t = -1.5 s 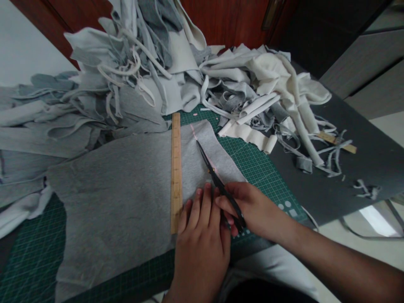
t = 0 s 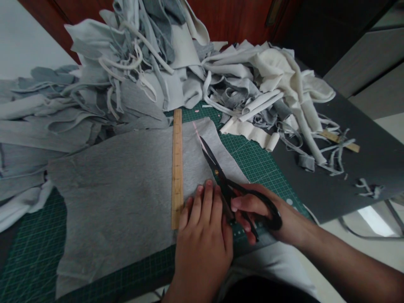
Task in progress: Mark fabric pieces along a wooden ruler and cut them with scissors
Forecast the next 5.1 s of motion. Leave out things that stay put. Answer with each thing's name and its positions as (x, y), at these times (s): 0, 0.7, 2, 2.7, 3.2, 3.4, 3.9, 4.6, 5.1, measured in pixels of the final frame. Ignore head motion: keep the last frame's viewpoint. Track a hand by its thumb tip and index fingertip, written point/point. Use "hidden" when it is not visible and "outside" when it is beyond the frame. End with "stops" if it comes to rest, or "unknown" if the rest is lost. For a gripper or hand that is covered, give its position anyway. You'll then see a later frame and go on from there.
black scissors: (226, 185) (216, 171) (213, 165) (210, 159) (207, 155) (207, 155) (208, 154) (219, 172) (219, 174)
wooden ruler: (177, 167) (177, 167) (177, 167) (177, 167) (177, 167) (177, 167) (177, 167) (184, 179) (172, 177)
large grey fabric panel: (133, 199) (134, 198) (132, 196) (128, 199) (128, 199) (127, 200) (128, 200) (146, 211) (144, 213)
left hand: (223, 217)/(219, 189) (223, 217)/(220, 192) (222, 216)/(218, 192) (221, 216)/(218, 191) (221, 216)/(219, 192) (221, 216)/(218, 192) (221, 218)/(219, 193) (218, 219)/(221, 194) (203, 201)/(200, 176)
right hand: (229, 203)/(236, 217) (209, 180)/(218, 193) (208, 178)/(213, 189) (208, 176)/(216, 182) (201, 164)/(212, 175) (202, 165)/(213, 175) (202, 163)/(214, 172) (215, 188)/(229, 195) (217, 190)/(226, 197)

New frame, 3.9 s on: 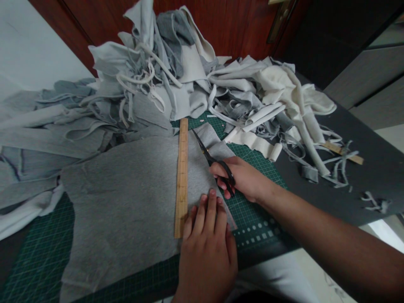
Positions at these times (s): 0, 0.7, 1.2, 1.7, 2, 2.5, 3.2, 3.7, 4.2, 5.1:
black scissors: (213, 162) (225, 181) (225, 183) (225, 183) (222, 177) (219, 171) (219, 168) (248, 178) (248, 169) (250, 169)
wooden ruler: (182, 176) (190, 187) (179, 184) (164, 187) (164, 187) (164, 187) (164, 187) (164, 187) (176, 175) (142, 193)
large grey fabric panel: (140, 207) (157, 218) (157, 221) (157, 223) (156, 225) (155, 227) (152, 230) (169, 230) (176, 301) (176, 301)
small grey fabric offcut: hidden hidden hidden hidden hidden (226, 153) (227, 151) (257, 153) (247, 146) (252, 146)
left hand: (226, 228)/(223, 202) (222, 229)/(226, 203) (208, 209)/(205, 184) (199, 199)/(194, 175) (205, 201)/(198, 177) unknown
right hand: (208, 172)/(219, 181) (220, 197)/(234, 205) (222, 199)/(231, 207) (222, 202)/(232, 207) (218, 193)/(225, 200) (209, 186)/(220, 194) (213, 183)/(222, 189) (240, 190)/(254, 199) (256, 189)/(257, 177) (261, 154)/(257, 148)

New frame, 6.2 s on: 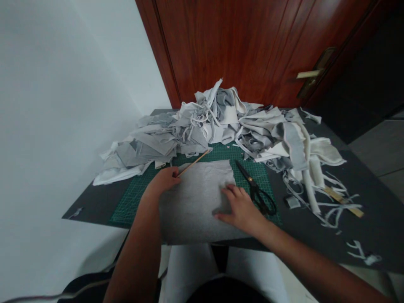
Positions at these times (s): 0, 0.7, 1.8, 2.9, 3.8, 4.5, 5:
large grey fabric panel: (199, 198) hidden (264, 135) (269, 134) stops
long grey fabric strip: hidden hidden hidden (139, 153) (155, 168) (219, 227) (245, 211)
left hand: (179, 180)/(175, 180) (173, 193)/(167, 193) (174, 171)/(171, 172) (131, 158)/(124, 158) unknown

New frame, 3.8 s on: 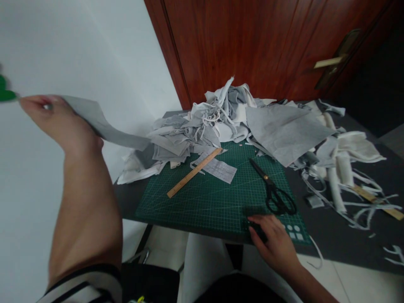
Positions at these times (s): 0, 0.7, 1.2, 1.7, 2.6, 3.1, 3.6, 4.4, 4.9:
wooden ruler: (194, 172) (194, 172) (194, 172) (194, 172) (200, 166) (226, 172) (236, 182) (246, 185) (240, 185)
long grey fabric strip: (177, 167) (242, 212) (266, 199) (230, 204) (227, 189) (227, 194) (229, 193) (223, 189) (223, 189)
right hand: (251, 228)/(249, 221) (259, 218)/(247, 201) (319, 200)/(318, 192) (265, 201)/(264, 185) (232, 197)/(229, 182) (241, 208)/(237, 192) (268, 199)/(263, 188) (284, 198)/(278, 190) (256, 168)/(250, 161)

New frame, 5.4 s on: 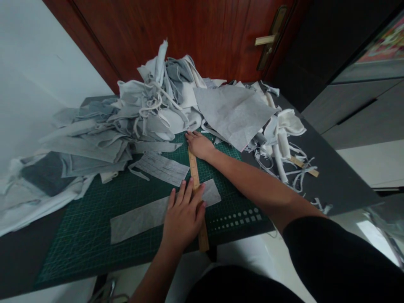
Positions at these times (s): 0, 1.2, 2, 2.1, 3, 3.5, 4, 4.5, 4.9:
small pink chalk: hidden (220, 162) hidden hidden (203, 185) (198, 189) (199, 184) stops
left hand: (201, 203)/(203, 185) (200, 192)/(202, 175) (199, 195)/(203, 180) (197, 196)/(202, 179) (201, 199)/(197, 179) (196, 199)/(198, 179) stops

